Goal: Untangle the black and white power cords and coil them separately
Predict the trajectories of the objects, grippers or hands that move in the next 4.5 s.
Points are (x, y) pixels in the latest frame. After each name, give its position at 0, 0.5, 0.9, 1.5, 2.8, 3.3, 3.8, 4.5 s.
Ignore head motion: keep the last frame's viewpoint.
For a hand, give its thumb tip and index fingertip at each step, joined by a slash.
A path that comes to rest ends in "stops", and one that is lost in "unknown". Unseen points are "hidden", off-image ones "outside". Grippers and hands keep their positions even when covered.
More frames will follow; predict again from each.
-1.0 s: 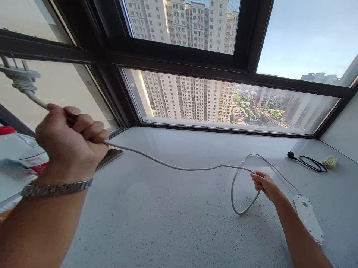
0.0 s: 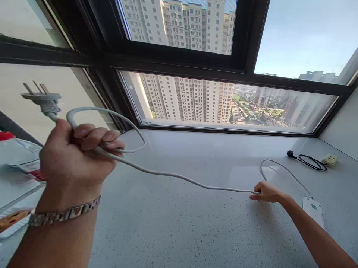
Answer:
white power strip with white cord: (213, 188) (234, 164) (220, 198) (203, 164) (210, 179) (211, 178) (209, 182) (204, 185)
left hand: (87, 115)/(86, 140) (201, 160)/(206, 171) (183, 147)/(182, 153) (181, 165)/(176, 186) (191, 175)/(179, 162) (198, 182)/(202, 171) (196, 181)/(198, 173) (206, 181)/(207, 172)
right hand: (249, 199)/(263, 199) (234, 166)/(232, 169) (219, 204)/(225, 207) unknown

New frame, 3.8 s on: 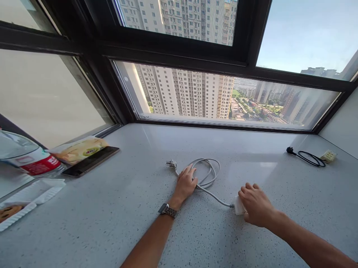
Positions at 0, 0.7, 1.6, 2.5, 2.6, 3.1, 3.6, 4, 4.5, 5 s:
white power strip with white cord: (208, 177) (204, 181) (220, 175) (305, 178) (305, 178) (305, 178) (305, 178) (305, 178) (307, 178) (275, 189)
cream power strip with black cord: (312, 158) (312, 158) (312, 158) (312, 158) (312, 158) (301, 153) (252, 153) (242, 158) (243, 162) (230, 163)
left hand: (195, 177)/(197, 169) (205, 177)/(206, 168) (198, 173)/(202, 172) (202, 174)/(204, 174) (202, 175)/(204, 174) (207, 176)/(208, 175) (205, 171)/(205, 165) (191, 167)/(194, 167) (211, 173)/(215, 172) (195, 166)/(202, 173)
right hand: (246, 210)/(241, 203) (220, 176)/(214, 171) (219, 191)/(221, 190) (303, 151)/(309, 149) (293, 151)/(300, 149) (283, 146)/(283, 152) (194, 162)/(192, 161) (260, 168)/(260, 166) (262, 161)/(262, 154) (200, 178)/(206, 150)

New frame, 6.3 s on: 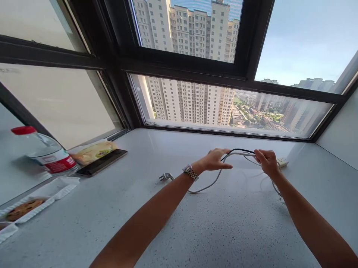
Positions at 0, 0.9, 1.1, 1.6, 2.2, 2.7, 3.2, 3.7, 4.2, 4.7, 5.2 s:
white power strip with white cord: (249, 159) (273, 164) (253, 165) (251, 178) (233, 185) (238, 190) (234, 191) (227, 188) (226, 193) (229, 195) (231, 192)
cream power strip with black cord: (243, 150) (254, 141) (237, 137) (238, 178) (221, 184) (229, 192) (224, 197) (216, 186) (216, 188) (218, 187) (223, 184)
left hand: (234, 168)/(231, 155) (274, 122)/(261, 130) (249, 118)/(241, 126) (221, 149)/(215, 167) (207, 178)/(210, 178) (217, 183)/(217, 191) (208, 176)/(209, 177) (181, 165)/(182, 167) (186, 166)/(186, 167) (187, 168)/(188, 165) (197, 173)/(197, 167)
right hand: (256, 150)/(261, 163) (220, 171)/(214, 179) (240, 201)/(243, 214) (262, 145)/(266, 148) (233, 159)/(238, 165) (231, 154)/(227, 156) unknown

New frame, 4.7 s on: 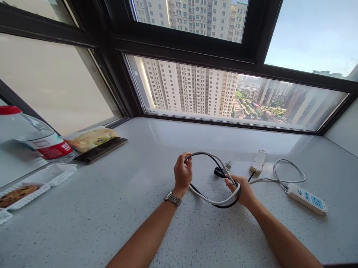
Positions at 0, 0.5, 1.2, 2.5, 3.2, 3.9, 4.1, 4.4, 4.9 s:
white power strip with white cord: (235, 185) (237, 182) (245, 181) (224, 190) (224, 198) (231, 183) (233, 187) (236, 185) (238, 183)
cream power strip with black cord: (224, 176) (229, 174) (238, 179) (213, 181) (217, 192) (214, 180) (217, 183) (217, 183) (221, 185)
left hand: (190, 157)/(191, 154) (201, 162)/(201, 157) (217, 187)/(220, 164) (196, 160)/(195, 161) (205, 165)/(200, 157) (156, 149)/(146, 147) (158, 157)/(148, 156) (167, 161)/(157, 150) (219, 207)/(223, 189)
right hand: (225, 179)/(225, 186) (231, 172)/(229, 182) (238, 174)/(229, 178) (221, 155)/(217, 150) (208, 155)/(216, 163) (252, 217)/(270, 223) (257, 209)/(264, 216) (268, 208)/(264, 195) (286, 178)/(291, 175)

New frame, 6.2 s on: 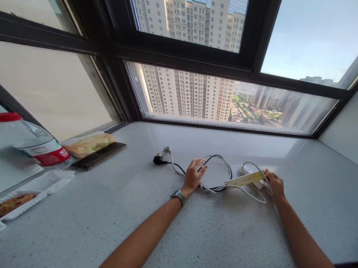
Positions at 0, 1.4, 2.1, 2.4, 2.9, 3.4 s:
white power strip with white cord: (229, 185) (228, 187) (169, 144) stops
cream power strip with black cord: (213, 185) (211, 178) (163, 148) (162, 149) stops
left hand: (207, 165)/(206, 160) (245, 216)/(254, 185) (200, 148)/(197, 138) (194, 166)/(193, 160) (164, 157)/(156, 153) (156, 155)/(152, 158)
right hand: (265, 169)/(262, 177) (259, 172)/(252, 173) (261, 171)/(260, 180) (261, 171)/(268, 184) (261, 170)/(267, 182) (258, 170)/(262, 182)

